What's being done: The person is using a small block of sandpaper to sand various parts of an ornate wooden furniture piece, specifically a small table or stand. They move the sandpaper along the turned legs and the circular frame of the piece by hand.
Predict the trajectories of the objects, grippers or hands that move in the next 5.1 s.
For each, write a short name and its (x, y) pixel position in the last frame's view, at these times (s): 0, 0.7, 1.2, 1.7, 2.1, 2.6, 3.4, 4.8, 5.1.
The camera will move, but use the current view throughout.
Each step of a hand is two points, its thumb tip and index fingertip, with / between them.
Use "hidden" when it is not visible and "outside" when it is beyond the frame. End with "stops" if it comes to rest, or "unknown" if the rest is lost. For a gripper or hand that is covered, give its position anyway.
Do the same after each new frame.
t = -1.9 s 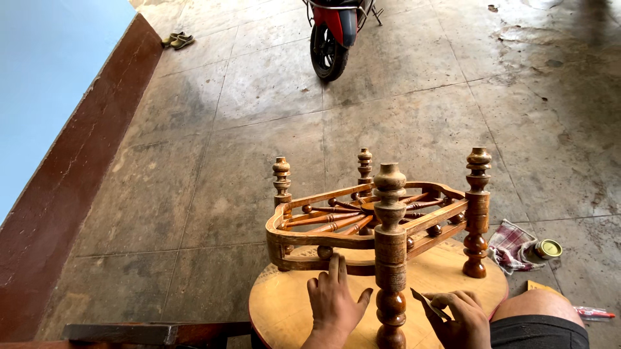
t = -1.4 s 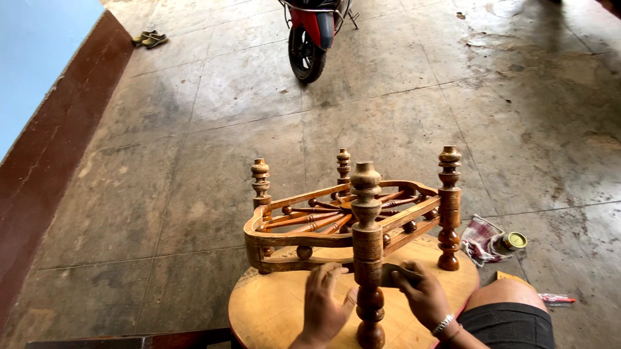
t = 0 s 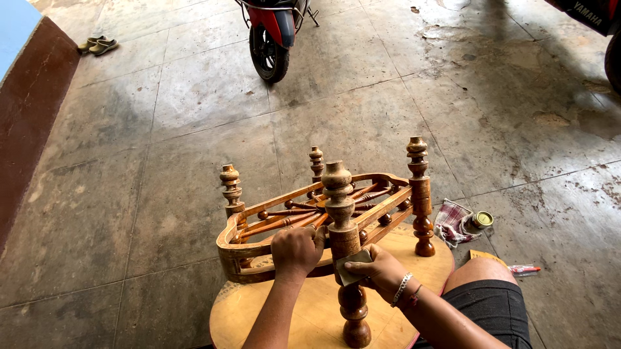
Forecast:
small piece of sandpaper: (353, 267) (366, 259) (380, 247) (369, 245) (372, 248) (370, 247) (366, 243) stops
right hand: (349, 263)/(355, 255) (366, 252)/(368, 251) (384, 241)/(389, 247) (366, 243)/(368, 255) (368, 250)/(373, 268) (368, 252)/(371, 272) (364, 248)/(370, 263) (365, 251)/(371, 265) (364, 247)/(375, 262)

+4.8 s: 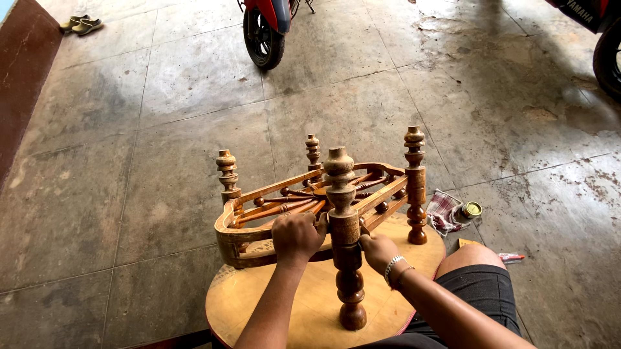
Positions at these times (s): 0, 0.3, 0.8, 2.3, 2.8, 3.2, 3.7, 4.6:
small piece of sandpaper: (364, 228) (364, 226) (364, 229) (366, 254) (358, 247) (341, 250) (354, 249) (356, 246)
left hand: (330, 216)/(308, 234) (330, 215)/(308, 234) (327, 214)/(308, 232) (362, 262)/(352, 251) (322, 217)/(296, 234) stops
right hand: (363, 236)/(368, 250) (361, 232)/(373, 247) (361, 237)/(373, 254) (376, 249)/(367, 250) (366, 245)/(364, 238) (347, 253)/(344, 245) (367, 252)/(355, 246) (366, 246)/(360, 245)

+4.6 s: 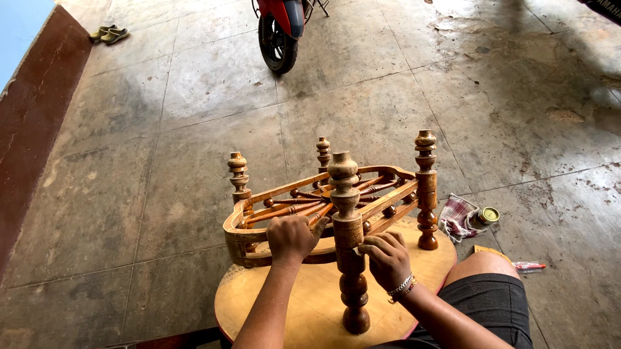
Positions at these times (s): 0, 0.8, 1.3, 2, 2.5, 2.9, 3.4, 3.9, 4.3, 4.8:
small piece of sandpaper: (360, 249) (360, 226) (385, 258) (393, 263) stops
left hand: (327, 223)/(301, 236) (324, 221)/(303, 233) (357, 249)/(331, 221) (342, 286)/(321, 249) (345, 300)/(336, 258) (316, 271)/(283, 252) (356, 304)/(344, 258) (291, 268)/(267, 244) (224, 227)/(232, 219) (309, 244)/(289, 227)
right hand: (369, 250)/(364, 249) (368, 238)/(358, 225) (390, 262)/(387, 256) (398, 269)/(398, 261) stops

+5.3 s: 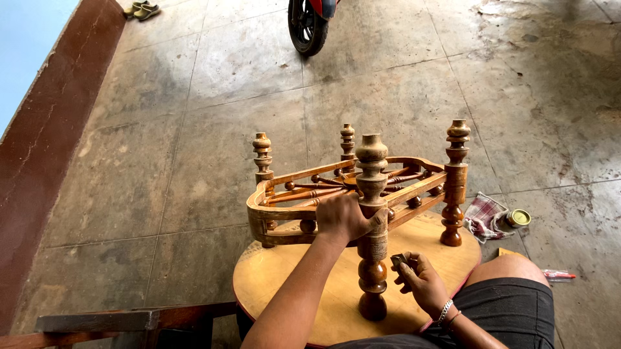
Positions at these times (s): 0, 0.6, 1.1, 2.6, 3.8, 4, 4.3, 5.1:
small piece of sandpaper: (399, 260) (401, 271) (396, 277) (389, 242) (364, 226) (362, 228) (336, 230) (332, 232)
left hand: (389, 213)/(356, 218) (389, 187)/(352, 208) (395, 198)/(358, 214) (271, 194)/(265, 209) (265, 197)/(261, 211) (266, 196)/(264, 209) (268, 196)/(266, 207) (265, 197)/(267, 205)
right hand: (402, 265)/(401, 260) (386, 285)/(399, 274) (376, 285)/(379, 277) (384, 244)/(390, 237) (365, 239)/(364, 239) (358, 240)/(358, 238) (335, 243)/(336, 240) (335, 239)/(339, 240)

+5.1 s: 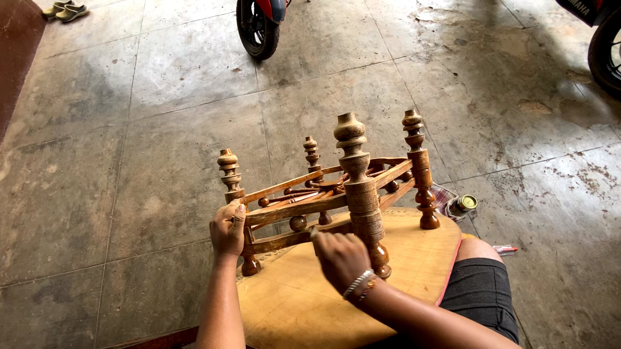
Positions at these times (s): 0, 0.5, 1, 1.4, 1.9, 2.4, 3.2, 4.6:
ornate wooden table: (337, 225) (339, 229) (340, 229) (340, 228) (340, 228) (340, 228) (340, 228) (354, 225)
small piece of sandpaper: (314, 234) (336, 223) (335, 222) (333, 227) (335, 234) (341, 241) (321, 241) (340, 222)
left hand: (241, 205)/(242, 213) (240, 208)/(243, 215) (242, 209)/(241, 223) (299, 232)/(285, 228) (333, 237)/(337, 228) (335, 240)/(338, 234) (323, 249)/(335, 232) (335, 241)/(349, 224)
right hand: (318, 239)/(322, 241) (338, 233)/(339, 229) (349, 251)/(332, 222) (343, 251)/(333, 231) (343, 249)/(339, 242) (347, 242)/(346, 232) (363, 226)/(372, 222) (360, 201)/(368, 197)

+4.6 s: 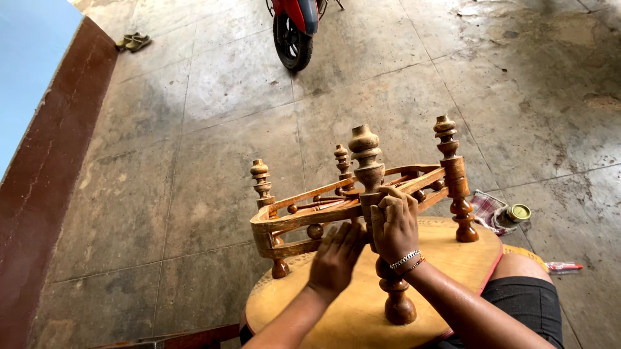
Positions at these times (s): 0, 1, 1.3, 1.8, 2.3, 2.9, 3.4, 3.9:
left hand: (351, 247)/(364, 230) (355, 250)/(363, 229) (354, 256)/(364, 233) (353, 242)/(359, 222) (355, 255)/(363, 232) (350, 246)/(358, 230) (327, 245)/(336, 237) (260, 227)/(251, 214)

